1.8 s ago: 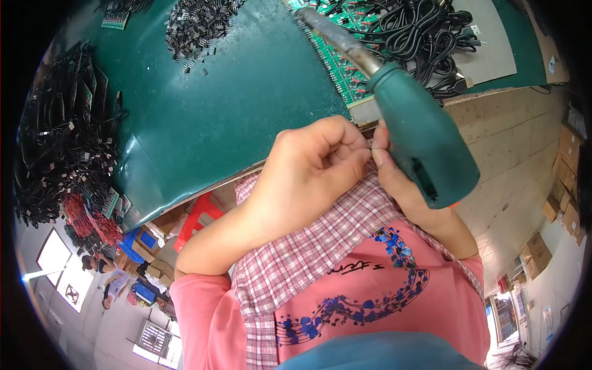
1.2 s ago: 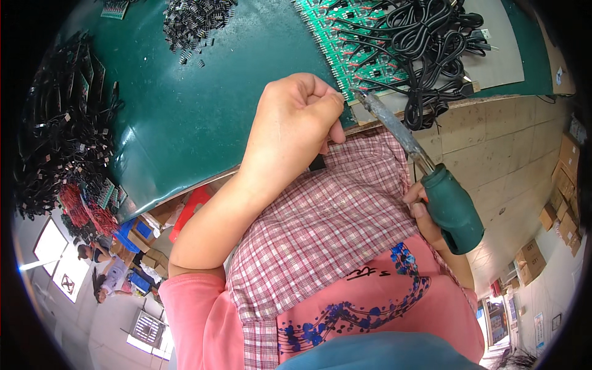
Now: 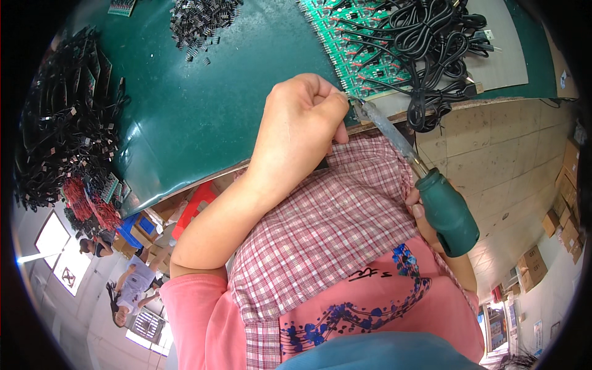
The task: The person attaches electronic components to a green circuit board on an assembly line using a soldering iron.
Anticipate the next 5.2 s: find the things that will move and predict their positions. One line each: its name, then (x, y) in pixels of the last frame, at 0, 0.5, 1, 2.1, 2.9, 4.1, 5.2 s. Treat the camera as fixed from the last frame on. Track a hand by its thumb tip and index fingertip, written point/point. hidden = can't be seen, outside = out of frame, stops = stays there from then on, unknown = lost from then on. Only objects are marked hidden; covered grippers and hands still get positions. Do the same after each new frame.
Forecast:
green soldering gun: (437, 191) (441, 193) (445, 195) (572, 161) (529, 163) (482, 178) hidden
left hand: (343, 95)/(342, 109) (343, 97)/(341, 109) (337, 91)/(338, 102) (292, 59)/(300, 69) (299, 48)/(312, 58) (331, 67)/(330, 79) (320, 34)/(317, 51)
right hand: (415, 202)/(416, 195) (409, 208)/(411, 194) (412, 211)/(411, 198) (542, 148)/(549, 128) (481, 185)/(479, 175) (437, 201)/(436, 197) (534, 206)/(533, 155)

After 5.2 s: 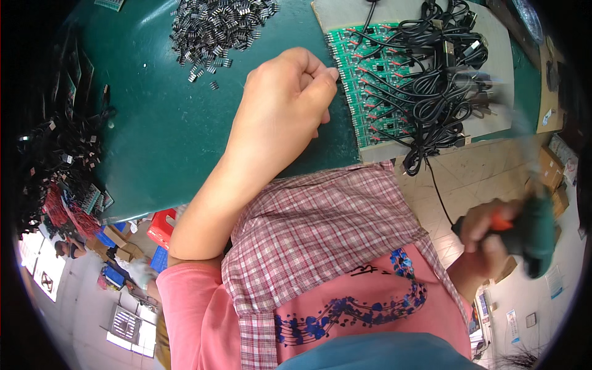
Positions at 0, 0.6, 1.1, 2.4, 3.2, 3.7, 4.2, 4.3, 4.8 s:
green soldering gun: (535, 217) (460, 212) (473, 209) (428, 205) (449, 193) (507, 117) (490, 102) (485, 104) (471, 101)
green circuit board strip with black cables: (360, 87) (360, 87) (360, 87) (360, 87) (360, 87) (360, 87) (359, 95) (353, 97) (343, 94)
left hand: (337, 73)/(328, 86) (344, 68)/(326, 80) (345, 68)/(329, 82) (338, 101)/(332, 111) (310, 92)/(317, 99) (312, 75)/(313, 65) (358, 71)/(348, 69) (352, 71)/(344, 68) (344, 70)/(337, 69)
right hand: (489, 242)/(496, 203) (423, 239)/(429, 224) (433, 233)/(433, 224) (400, 218)/(402, 210) (412, 213)/(414, 202) (476, 126)/(465, 72) (470, 98)/(453, 56) (468, 102)/(451, 59) (452, 93)/(435, 55)

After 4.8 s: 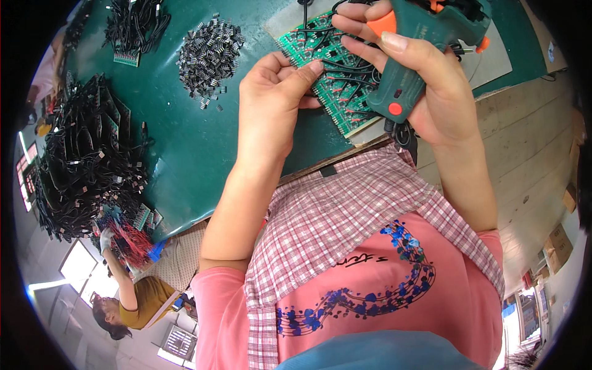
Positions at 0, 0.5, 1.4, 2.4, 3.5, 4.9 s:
green soldering gun: (427, 32) (450, 26) (457, 202) (453, 9) hidden (493, 43)
green circuit board strip with black cables: (326, 83) (335, 82) (338, 82) (339, 78) hidden (153, 209)
left hand: (316, 62)/(315, 63) (324, 60)/(324, 64) (330, 72)/(297, 66) (325, 56)/(332, 58) unknown
right hand: (397, 34)/(368, 8) (430, 48)/(399, 17) (431, 220)/(435, 207) (443, 31)/(416, 10) unknown

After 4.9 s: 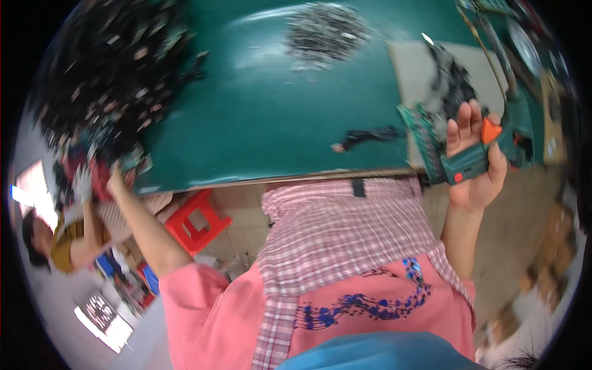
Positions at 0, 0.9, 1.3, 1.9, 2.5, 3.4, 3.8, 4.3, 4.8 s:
green soldering gun: (511, 129) (532, 223) (506, 180) (502, 174) (502, 190) (468, 154) (465, 153) (503, 173) (474, 199)
green circuit board strip with black cables: (424, 139) (430, 155) (420, 128) (427, 126) (434, 123) stops
small black pin connector: hidden hidden hidden hidden (304, 72) (424, 173) (420, 176) (407, 105) (409, 90)
left hand: (119, 155)/(119, 161) (415, 129)/(440, 118) (403, 145)/(420, 123) (411, 161)/(425, 136) (297, 75)/(296, 66) (416, 174)/(415, 171) (411, 182)/(410, 177) (404, 113)/(404, 118) (409, 87)/(403, 96)
right hand: (497, 151)/(491, 117) (508, 245)/(514, 217) (484, 207)/(482, 172) (477, 209)/(475, 173) (470, 215)/(471, 181) (429, 183)/(433, 168) (425, 184)/(431, 168) (456, 190)/(465, 165) (439, 212)/(439, 202)

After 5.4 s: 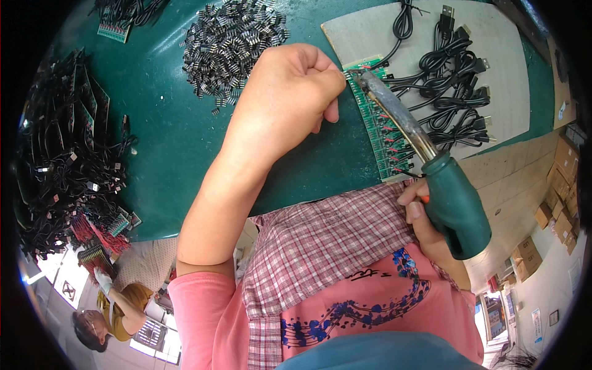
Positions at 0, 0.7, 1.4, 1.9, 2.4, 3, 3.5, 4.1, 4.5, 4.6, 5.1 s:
green soldering gun: (448, 185) (448, 189) (441, 189) (442, 192) (441, 186) (457, 181) (459, 171) (449, 143) (452, 192) (453, 193) (443, 187)
small black pin connector: hidden hidden hidden hidden hidden (217, 102) (335, 154) (390, 180) (356, 86) (360, 85) (354, 86)
left hand: (345, 76)/(340, 87) (347, 75)/(340, 85) (345, 74)/(339, 87) (347, 75)/(339, 87) (346, 75)/(339, 84) (217, 113)/(212, 102) (321, 152)/(319, 147) (381, 185)/(380, 180) (355, 83)/(352, 95) stops
right hand: (407, 206)/(406, 198) (404, 211)/(401, 201) (406, 202)/(410, 199) (398, 215)/(403, 200) (404, 208)/(404, 199) (414, 203)/(422, 185) (402, 195)/(403, 176) (397, 186)/(404, 153) (414, 210)/(411, 198) (416, 209)/(412, 201) (410, 205)/(409, 195)

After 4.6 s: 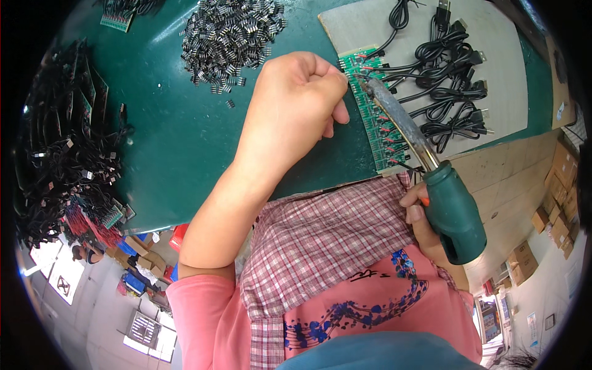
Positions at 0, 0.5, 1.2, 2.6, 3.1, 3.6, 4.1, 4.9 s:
green soldering gun: (447, 191) (437, 185) (436, 190) (440, 191) (538, 183) (466, 185) (449, 185) (454, 155)
small black pin connector: hidden hidden hidden hidden hidden (228, 90) (234, 90) (380, 149)
left hand: (345, 75)/(342, 89) (345, 77)/(340, 90) (343, 77)/(338, 90) (349, 75)/(344, 88) (332, 81)/(332, 91) (230, 100)/(226, 91) (233, 98)/(229, 90) (364, 143)/(370, 139)
right hand: (408, 207)/(404, 199) (402, 204)/(401, 193) (405, 199)/(409, 191) (408, 202)/(412, 194) (492, 179)/(500, 161) (424, 202)/(425, 183) (411, 204)/(409, 194) (398, 186)/(400, 160)

